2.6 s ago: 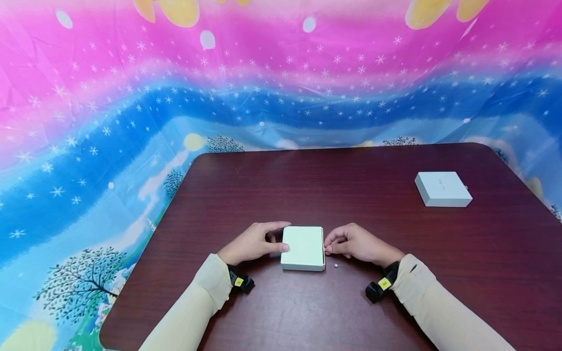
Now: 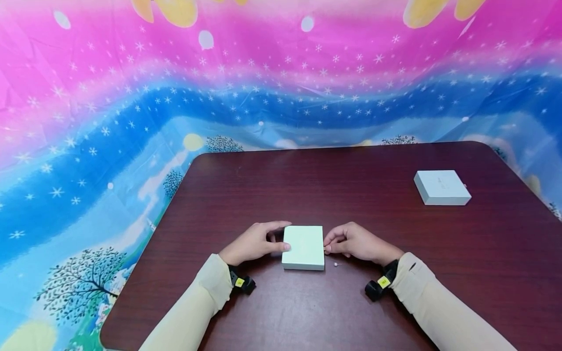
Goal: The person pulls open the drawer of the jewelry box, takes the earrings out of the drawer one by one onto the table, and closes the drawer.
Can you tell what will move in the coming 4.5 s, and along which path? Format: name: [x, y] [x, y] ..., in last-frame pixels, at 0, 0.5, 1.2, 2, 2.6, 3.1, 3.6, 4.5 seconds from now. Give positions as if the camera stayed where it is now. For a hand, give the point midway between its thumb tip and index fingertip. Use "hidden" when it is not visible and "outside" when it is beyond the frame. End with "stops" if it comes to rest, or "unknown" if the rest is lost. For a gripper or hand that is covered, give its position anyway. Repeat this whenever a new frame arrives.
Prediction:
pale green jewelry box with sliding drawer: [303, 247] [303, 247] [315, 242] stops
left hand: [294, 236] [294, 236] [293, 233] [290, 230] [296, 225] [313, 217] [332, 213] [376, 200]

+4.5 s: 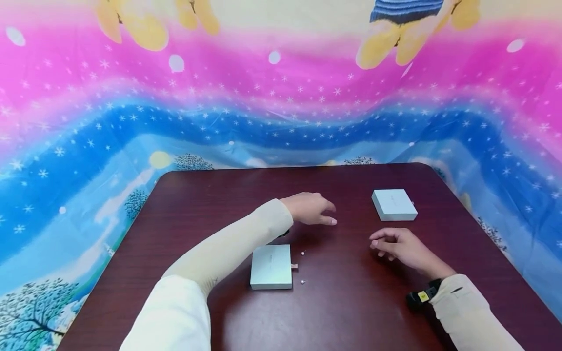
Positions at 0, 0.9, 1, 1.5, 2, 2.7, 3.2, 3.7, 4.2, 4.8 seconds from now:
left hand: [338, 218] [358, 210] [360, 209] [367, 206] [376, 199] [376, 194] [380, 192] [384, 195] [384, 197] [382, 201]
right hand: [375, 244] [394, 234] [396, 233] [402, 230] [411, 222] [421, 210] [418, 211] [416, 211] [413, 214] [410, 218]

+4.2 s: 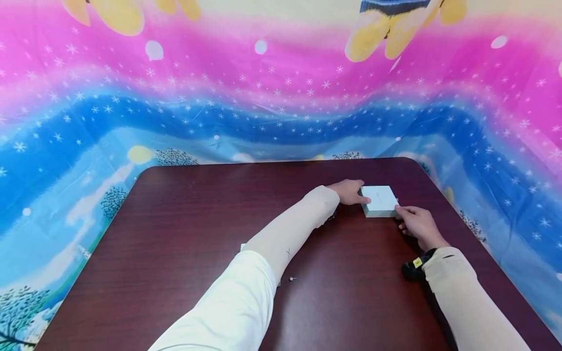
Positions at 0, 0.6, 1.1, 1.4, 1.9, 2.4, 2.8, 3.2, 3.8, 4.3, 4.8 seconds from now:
closed pale green jewelry box: [379, 201] [377, 204] [376, 206] [374, 207] [373, 209] [370, 212] [369, 213] [367, 215] [364, 218] [362, 220] [360, 223]
left hand: [371, 192] [370, 196] [367, 200] [366, 202] [364, 205] [362, 209] [361, 209] [359, 212] [357, 214] stops
right hand: [400, 208] [396, 212] [395, 214] [394, 215] [392, 217] [390, 220] [388, 221] [386, 224] [384, 227] [382, 230] [380, 233]

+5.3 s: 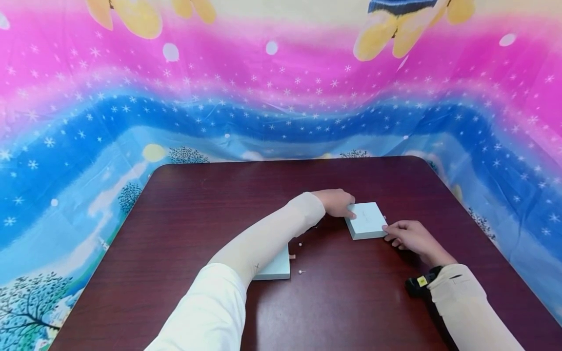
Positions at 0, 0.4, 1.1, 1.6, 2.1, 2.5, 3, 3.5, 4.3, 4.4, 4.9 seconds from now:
closed pale green jewelry box: [366, 220] [364, 223] [361, 226] [359, 229] [356, 231] [354, 233] [350, 236] [348, 239] [347, 244] [346, 246] [345, 249]
left hand: [359, 213] [357, 216] [353, 220] [349, 224] [346, 226] [343, 229] [340, 231] [337, 234] [336, 239] stops
right hand: [386, 231] [385, 234] [382, 237] [379, 240] [377, 243] [375, 245] [372, 248] [370, 252] [370, 258] [369, 259] [368, 263]

